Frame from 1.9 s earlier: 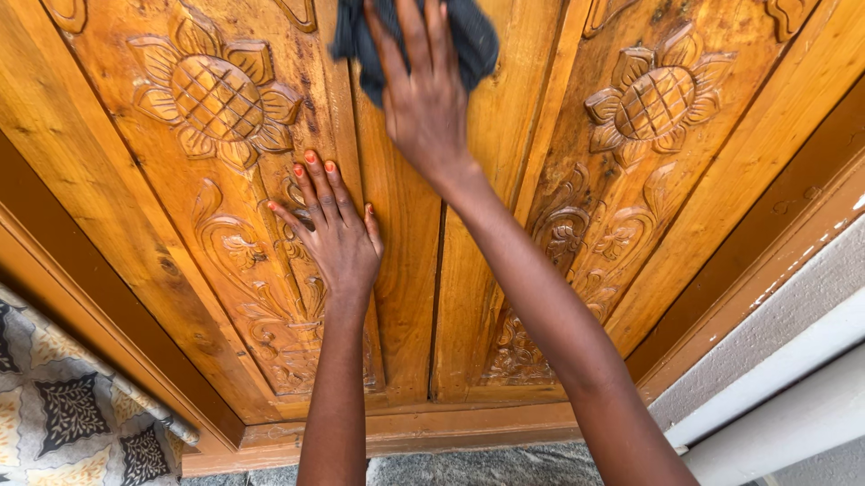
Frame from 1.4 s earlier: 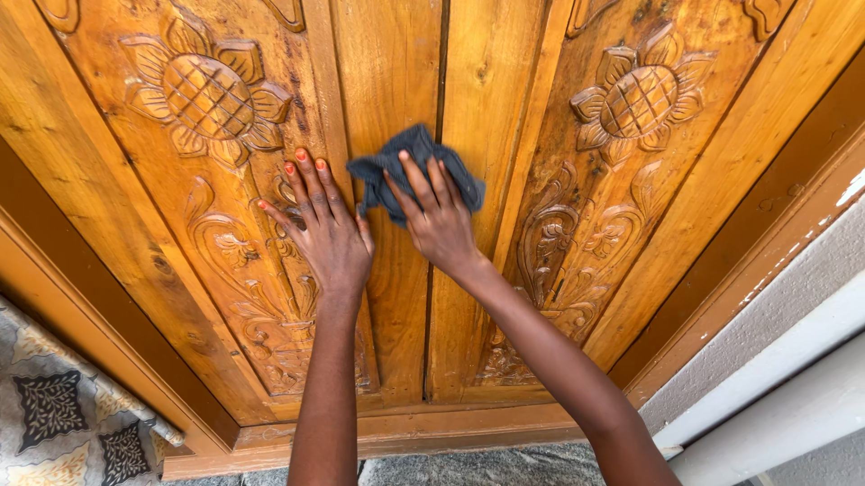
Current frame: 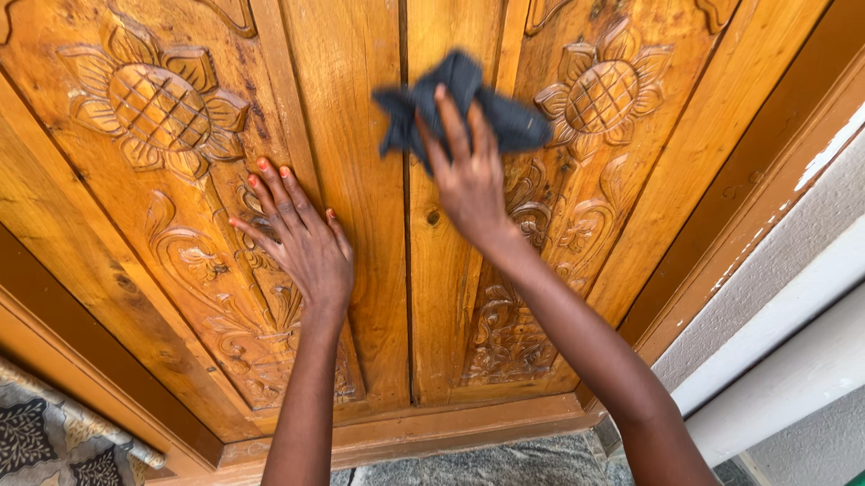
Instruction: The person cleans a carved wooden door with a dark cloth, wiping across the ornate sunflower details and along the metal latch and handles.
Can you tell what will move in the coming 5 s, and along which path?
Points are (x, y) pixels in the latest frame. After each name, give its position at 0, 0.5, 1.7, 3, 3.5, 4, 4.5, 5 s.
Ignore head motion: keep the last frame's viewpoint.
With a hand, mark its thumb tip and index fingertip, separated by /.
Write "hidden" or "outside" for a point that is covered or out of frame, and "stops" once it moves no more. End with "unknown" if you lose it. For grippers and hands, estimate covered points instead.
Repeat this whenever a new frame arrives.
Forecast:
dark grey cloth: (457, 113) (458, 168) (549, 204) (623, 187) (597, 194) (555, 243) (601, 157) (566, 231)
left hand: (324, 209)/(281, 169) (407, 196)/(379, 155) (493, 222)/(475, 176) (489, 221)/(471, 181) (490, 222)/(470, 183) (482, 222)/(468, 185) stops
right hand: (441, 143)/(419, 116) (447, 192)/(435, 177) (537, 230)/(524, 212) (593, 197)/(629, 183) (575, 207)/(601, 181) (547, 254)/(555, 235) (598, 164)/(603, 139) (559, 235)/(561, 221)

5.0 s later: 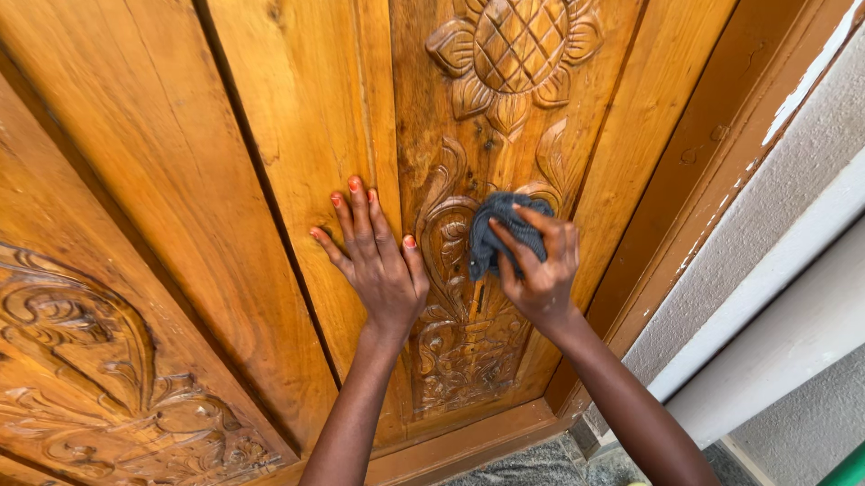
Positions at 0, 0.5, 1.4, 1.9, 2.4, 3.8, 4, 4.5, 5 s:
dark grey cloth: (507, 234) (514, 230) (523, 249) (571, 180) (549, 228) (577, 234) (570, 273) (611, 181) (624, 157)
left hand: (400, 234)/(372, 195) (401, 230)/(369, 193) (393, 223)/(368, 190) (402, 234)/(369, 194) (404, 240)/(369, 195) (395, 238)/(361, 204) (427, 243)/(361, 205) (444, 244)/(367, 216) (430, 244)/(366, 217)
right hand: (500, 239)/(499, 222) (514, 233)/(512, 214) (524, 258)/(520, 237) (563, 185)/(567, 164) (551, 236)/(550, 218) (569, 247)/(580, 220) (556, 286)/(566, 264) (591, 187)/(608, 170) (613, 164)/(627, 134)

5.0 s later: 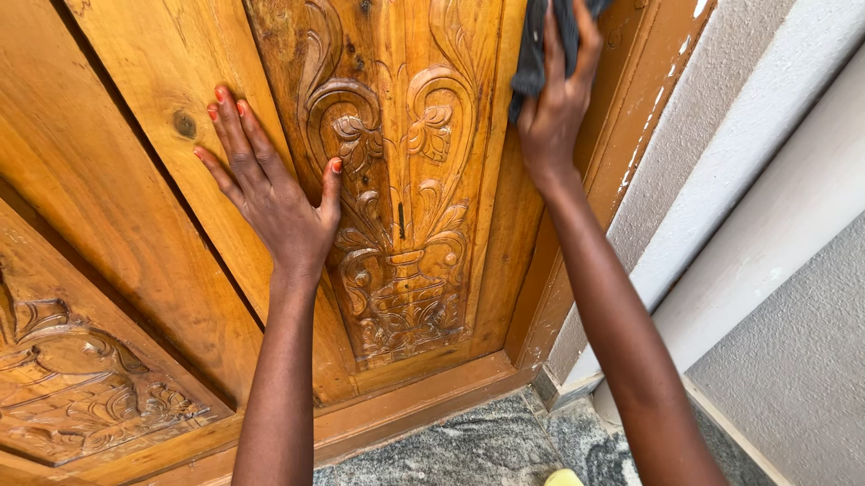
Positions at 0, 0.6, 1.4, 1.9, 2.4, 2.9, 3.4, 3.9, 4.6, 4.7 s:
dark grey cloth: (551, 47) (505, 248) (535, 110) (477, 205) (469, 276) (461, 198) (469, 221) (388, 294) (403, 249) (394, 266)
left hand: (334, 153)/(244, 110) (333, 154)/(249, 121) (334, 157)/(248, 121) (338, 159)/(250, 124) (334, 158)/(250, 131) (323, 153)/(250, 130) (319, 157)/(254, 123) (313, 157)/(250, 127) (318, 155)/(257, 126) (323, 154)/(263, 123)
right hand: (545, 63)/(547, 10) (480, 258)/(499, 230) (532, 129)/(540, 93) (472, 212)/(470, 189) (467, 287)/(460, 267) (460, 210)/(447, 186) (460, 236)/(456, 213) (388, 301)/(384, 283) (427, 267)/(391, 241) (392, 284)/(370, 274)

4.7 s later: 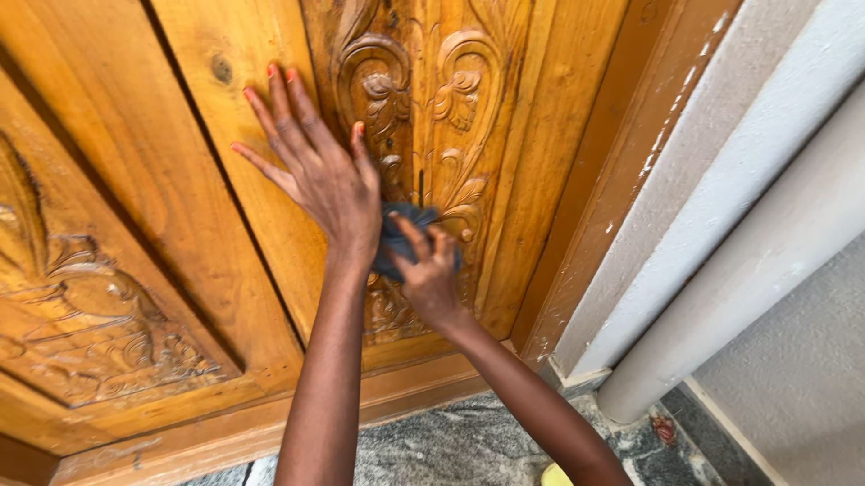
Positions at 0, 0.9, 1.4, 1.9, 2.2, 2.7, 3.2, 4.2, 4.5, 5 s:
dark grey cloth: (411, 240) (437, 190) (388, 286) (374, 211) (362, 140) (394, 270) (414, 199) (452, 123) (441, 190) (426, 232)
left hand: (351, 115)/(292, 76) (333, 204)/(313, 159) (308, 220)/(307, 166) (279, 238)/(286, 180) (271, 233)/(287, 178) (321, 226)/(288, 181) (352, 227)/(303, 178) (361, 209)/(287, 170) (361, 209)/(286, 173) (362, 200)/(279, 169)
right hand: (407, 259)/(387, 246) (441, 214)/(425, 174) (375, 321)/(380, 307) (376, 231)/(352, 220) (351, 161)/(331, 138) (382, 283)/(379, 284) (410, 210)/(398, 194) (451, 134)/(439, 117) (440, 203)/(427, 191) (421, 238)/(421, 240)

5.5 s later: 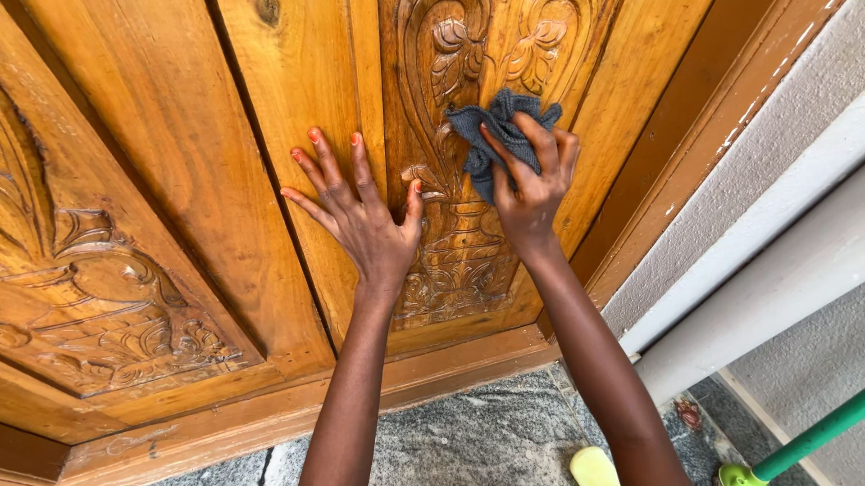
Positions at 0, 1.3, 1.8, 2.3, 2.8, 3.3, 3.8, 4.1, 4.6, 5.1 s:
dark grey cloth: (503, 138) (477, 182) (499, 190) (504, 158) (492, 212) (483, 210) (467, 270) (500, 197) (453, 279) (504, 212)
left hand: (417, 177)/(355, 139) (683, 295)/(545, 191) (805, 351)/(653, 227) (721, 308)/(545, 194) (458, 169)/(349, 128) (446, 194)/(358, 144) (431, 189)/(357, 140) stops
right hand: (503, 151)/(494, 134) (480, 200)/(473, 177) (496, 202)/(489, 183) (497, 173)/(492, 153) (496, 217)/(490, 213) (489, 219)/(475, 203) (453, 297)/(444, 292) (495, 215)/(490, 205) (442, 308)/(432, 301) (502, 218)/(496, 214)

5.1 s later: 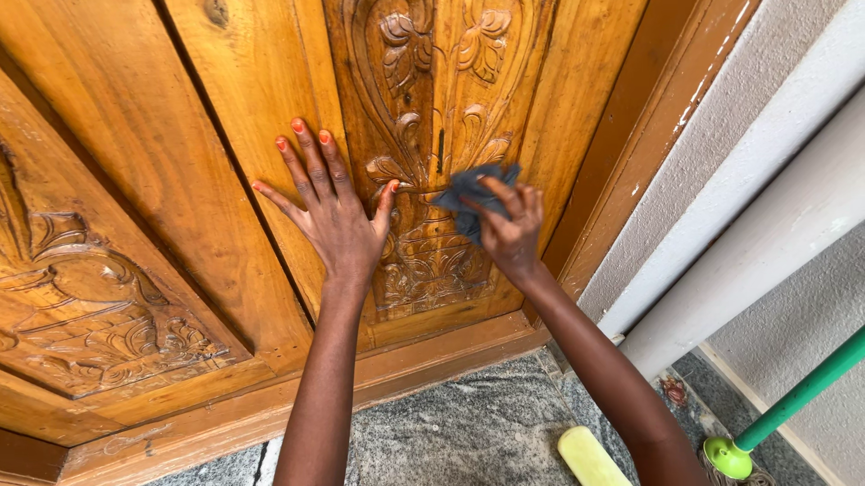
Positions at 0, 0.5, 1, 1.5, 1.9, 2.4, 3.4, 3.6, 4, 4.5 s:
dark grey cloth: (477, 198) (482, 236) (531, 136) (506, 228) (571, 90) (541, 197) (531, 135) (530, 142) (477, 129) (443, 229)
left hand: (397, 181)/(322, 135) (394, 179)/(320, 135) (392, 180)/(318, 141) (393, 182)/(321, 143) (390, 180)/(317, 143) (391, 180)/(319, 143) (393, 178)/(315, 137) (393, 180)/(315, 138) (391, 181)/(318, 138) (377, 184)/(325, 139)
right hand: (475, 204)/(469, 201) (482, 249)/(472, 246) (534, 152)/(526, 137) (508, 239)/(507, 231) (563, 117)/(584, 79) (527, 208)/(535, 181) (532, 146)/(543, 119) (531, 150)/(540, 122) (482, 139)/(482, 104) (438, 241)/(423, 230)

